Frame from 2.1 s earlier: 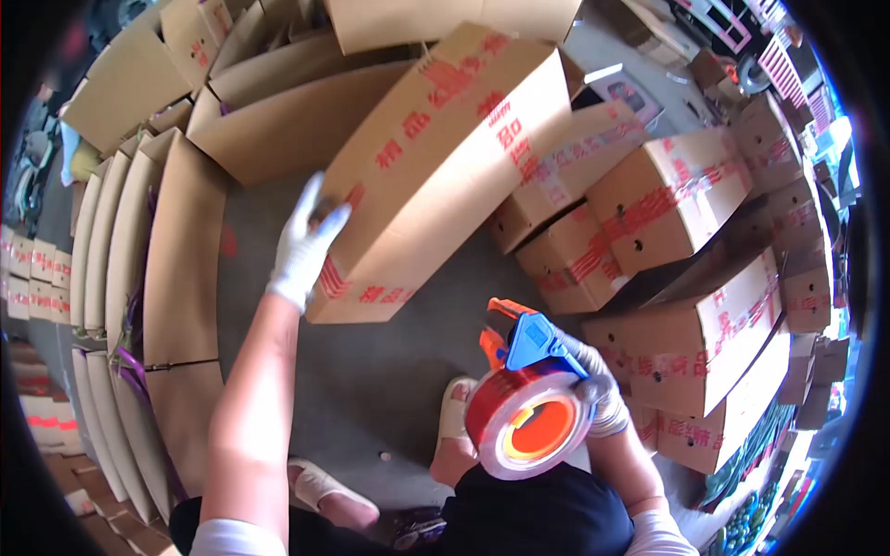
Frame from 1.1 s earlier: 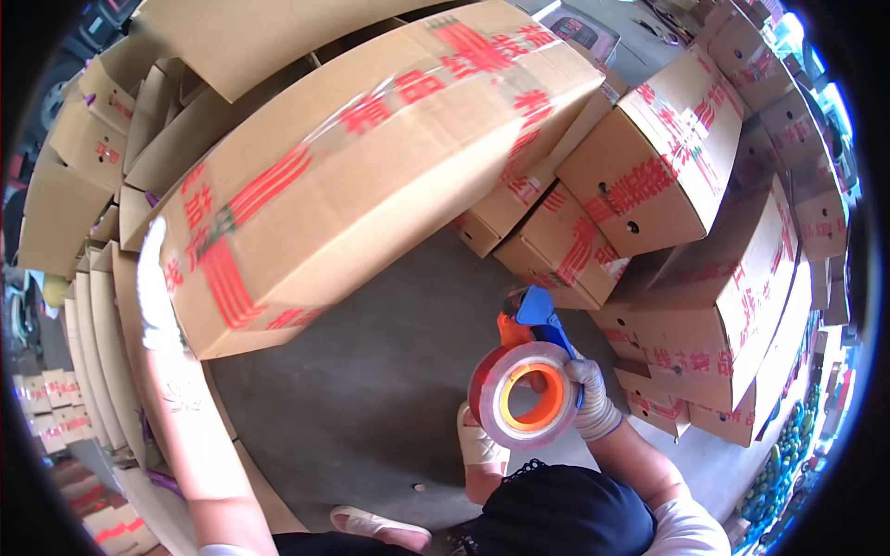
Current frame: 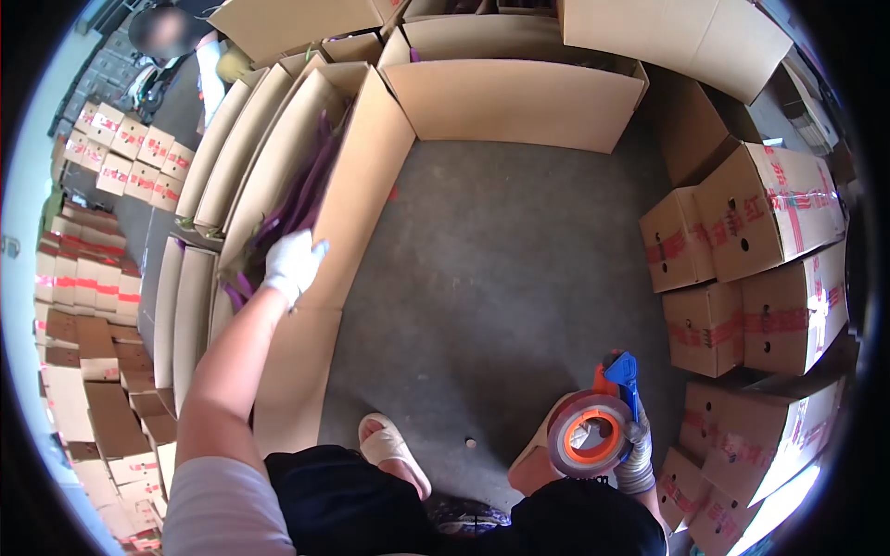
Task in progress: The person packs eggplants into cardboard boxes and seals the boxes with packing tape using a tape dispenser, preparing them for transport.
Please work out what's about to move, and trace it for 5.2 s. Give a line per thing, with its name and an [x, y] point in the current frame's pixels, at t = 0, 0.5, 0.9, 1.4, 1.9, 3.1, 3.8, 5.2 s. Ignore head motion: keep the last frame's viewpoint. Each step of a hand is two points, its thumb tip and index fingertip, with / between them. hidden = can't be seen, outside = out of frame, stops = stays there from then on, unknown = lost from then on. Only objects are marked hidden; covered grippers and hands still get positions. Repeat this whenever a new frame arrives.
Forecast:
blue and orange tape dispenser: [601, 414] [600, 408] [701, 385] [686, 407] [715, 379] [572, 365] [587, 369] [597, 353]
long cardboard box of eggplants: [323, 188] [349, 291] [440, 362] [458, 359] stops
left hand: [328, 246]/[309, 247] [368, 376]/[362, 355] [479, 451]/[495, 431] [368, 334]/[354, 301] [404, 346]/[378, 310] [348, 402]/[355, 378] [357, 382]/[339, 370] [353, 358]/[344, 346]
right hand: [629, 425]/[619, 374] [628, 418]/[619, 374] [725, 416]/[709, 387] [717, 436]/[702, 411] [732, 412]/[746, 365] [598, 399]/[597, 338] [610, 404]/[618, 346] [607, 392]/[623, 338]

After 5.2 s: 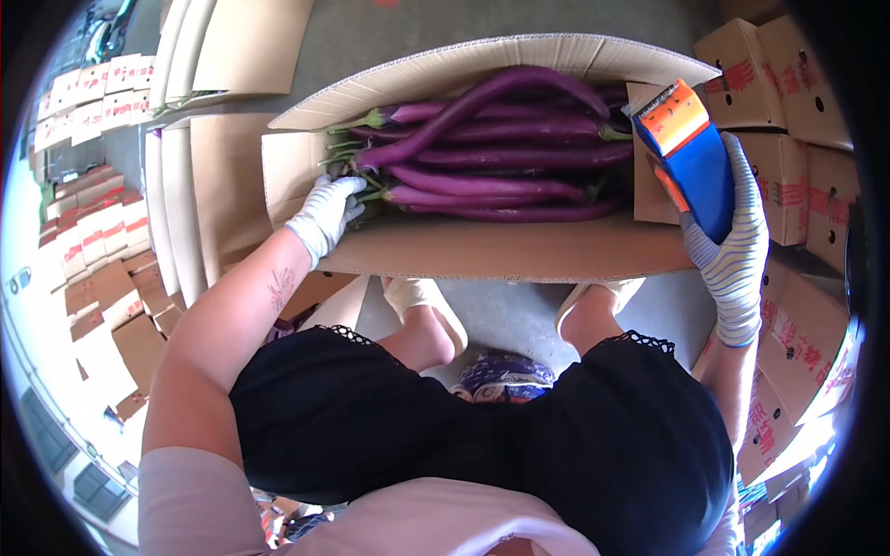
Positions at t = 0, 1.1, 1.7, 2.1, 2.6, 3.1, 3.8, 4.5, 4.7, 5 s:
blue and orange tape dispenser: [687, 156] [660, 151] [677, 156] [681, 159] [678, 160] [647, 94] [632, 130] [489, 1] [478, 7] [368, 134]
long cardboard box of eggplants: [487, 160] [487, 160] [487, 160] [487, 160] [487, 160] [481, 143] [465, 150] [479, 126] [468, 118] [444, 118]
long purple eggplant: [452, 111] [452, 111] [463, 113] [473, 121] [456, 115] [456, 115] hidden hidden hidden hidden
left hand: [362, 182]/[350, 171] [313, 175]/[312, 163] [346, 155]/[340, 134] [375, 191]/[379, 196] [274, 196]/[270, 205] [358, 217]/[348, 185] [314, 107]/[329, 93] [411, 196]/[383, 113] [406, 190]/[389, 107] [417, 185]/[388, 112]
right hand: [698, 214]/[722, 139] [684, 215]/[701, 119] [689, 212]/[717, 130] [692, 216]/[721, 135] [691, 217]/[720, 135] [687, 161]/[675, 43] [645, 171]/[665, 78] outside outside [431, 166]/[356, 118]

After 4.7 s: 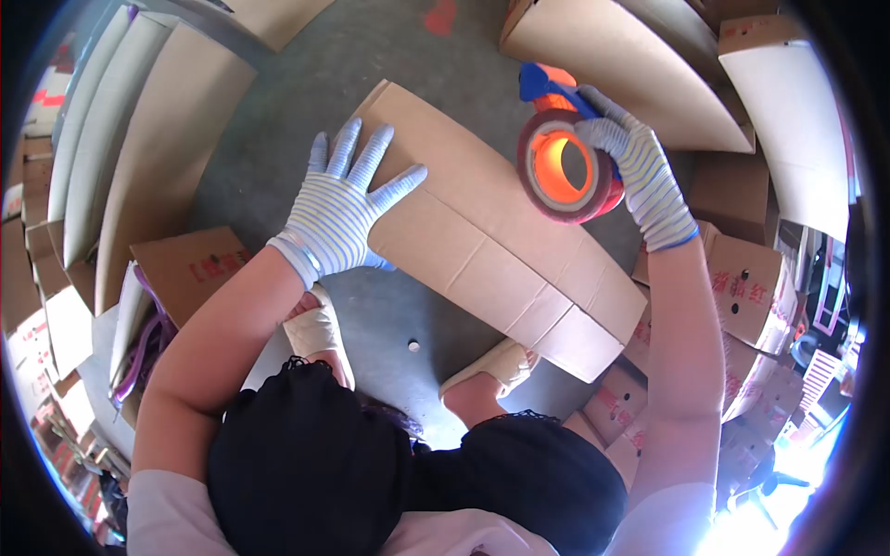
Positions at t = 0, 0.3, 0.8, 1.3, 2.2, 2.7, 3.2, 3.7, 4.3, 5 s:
blue and orange tape dispenser: [567, 146] [421, 218] [448, 226] [460, 235] [657, 323] [663, 313] [702, 311] [453, 219] [434, 225] [487, 250]
long cardboard box of eggplants: [494, 234] [475, 226] [455, 237] [462, 235] [506, 251] [501, 253] [504, 247] [478, 244] [469, 239] [469, 239]
left hand: [382, 254]/[416, 167] [394, 253]/[405, 165] [364, 243]/[376, 153] [393, 156]/[356, 120] [385, 163]/[335, 140] [401, 170]/[352, 158] [397, 162]/[375, 129] [348, 142]/[352, 123] [335, 128]/[346, 144] [283, 93]/[288, 105]
right hand: [575, 126]/[575, 95] [467, 285]/[432, 204] [468, 291]/[454, 223] [477, 298]/[468, 226] [640, 336]/[665, 329] [646, 322]/[670, 324] [681, 326]/[726, 316] [474, 286]/[465, 202] [460, 301]/[446, 217] [500, 315]/[498, 244]

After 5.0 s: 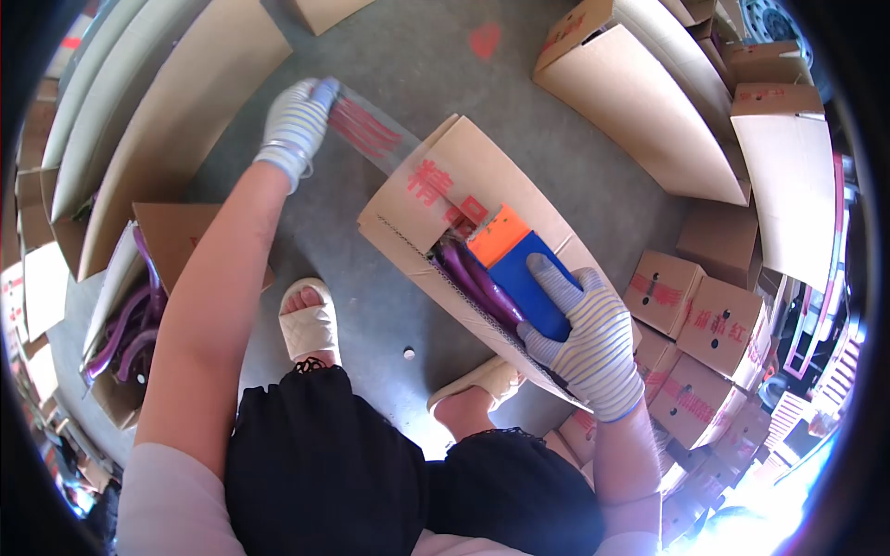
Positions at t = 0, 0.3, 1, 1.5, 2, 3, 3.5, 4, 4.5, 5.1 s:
blue and orange tape dispenser: [524, 268] [543, 262] [533, 277] [507, 269] [511, 266] [555, 315] [631, 400] [606, 371] [576, 351] [551, 323]
long cardboard box of eggplants: [487, 257] [487, 257] [487, 257] [487, 257] [487, 257] [541, 282] [528, 297] [502, 273] [474, 235] [473, 229]
left hand: [332, 77]/[330, 91] [415, 124]/[421, 117] [406, 94]/[402, 98] [338, 89]/[333, 98] [387, 157]/[369, 149] [584, 255]/[558, 238] [558, 264]/[568, 227] [525, 210]/[537, 183] [562, 279]/[582, 255] [562, 281]/[579, 255]
right hand: [529, 329]/[535, 264] [550, 325]/[560, 257] [534, 342]/[550, 271] [511, 334]/[517, 264] [519, 332]/[525, 262] [565, 368]/[564, 323] [630, 432]/[637, 407] [602, 396]/[614, 362] [574, 375]/[584, 354] [549, 342]/[545, 316]

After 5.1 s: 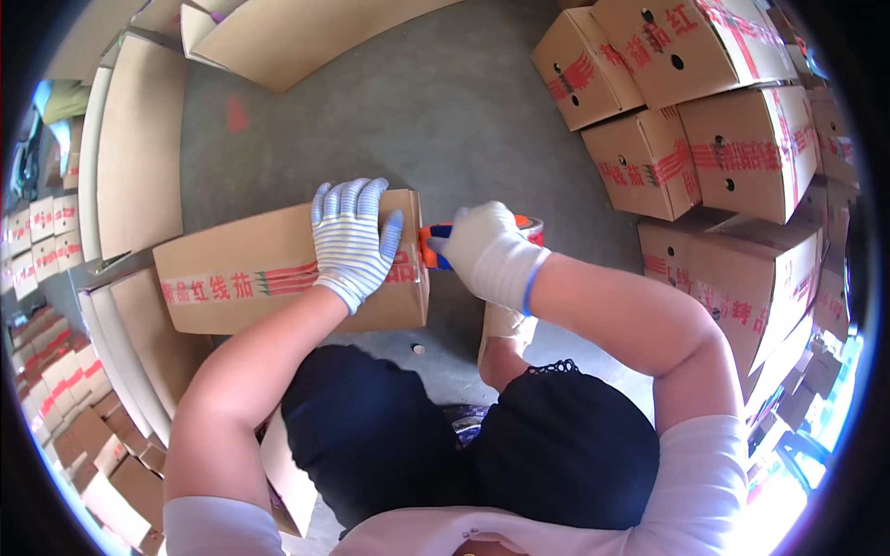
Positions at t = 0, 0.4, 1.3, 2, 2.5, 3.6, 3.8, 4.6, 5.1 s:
blue and orange tape dispenser: [452, 245] [471, 267] [641, 291] [611, 335] [601, 301] [452, 132] [548, 244] [481, 161] [456, 167]
long cardboard box of eggplants: [292, 267] [294, 265] [388, 245] [465, 270] [465, 270] [376, 220] [389, 207] [322, 163] [329, 155]
left hand: [395, 216]/[381, 183] [238, 207]/[224, 184] [393, 251]/[319, 187] [580, 313]/[582, 319] [464, 153]/[457, 162] [447, 218]/[376, 144] [436, 204]/[364, 140] [335, 160]/[294, 83] [324, 155]/[286, 77]
right hand: [465, 264]/[441, 245] [469, 286]/[478, 237] [639, 310]/[687, 261] [586, 379]/[623, 344] [599, 368]/[612, 303] [463, 186]/[487, 155] [546, 298]/[560, 241] [502, 213]/[496, 151] [433, 145]/[441, 152]

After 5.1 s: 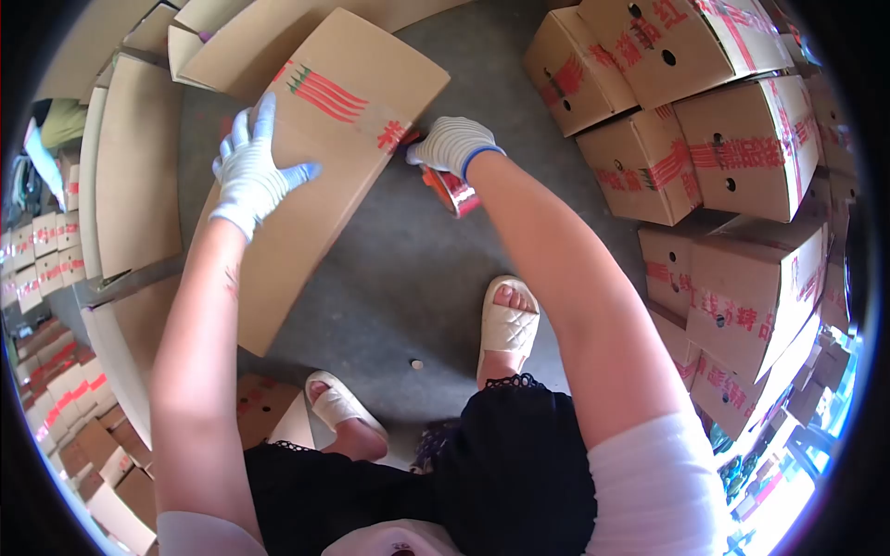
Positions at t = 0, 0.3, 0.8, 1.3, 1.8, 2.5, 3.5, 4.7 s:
blue and orange tape dispenser: [445, 181] [535, 260] [743, 493] [429, 507] [430, 478] [256, 365] [249, 370] [558, 441]
long cardboard box of eggplants: [317, 174] [349, 201] [411, 299] [423, 324] [423, 324] [285, 358] [222, 277] [343, 310]
left hand: [311, 174]/[269, 97] [366, 269]/[338, 179] [414, 368]/[388, 320] [365, 487]/[398, 472] [289, 293]/[289, 300] [290, 399]/[259, 351] [244, 309]/[185, 252] [308, 374]/[249, 310]
right hand: [420, 160]/[430, 166] [536, 260]/[538, 221] unknown

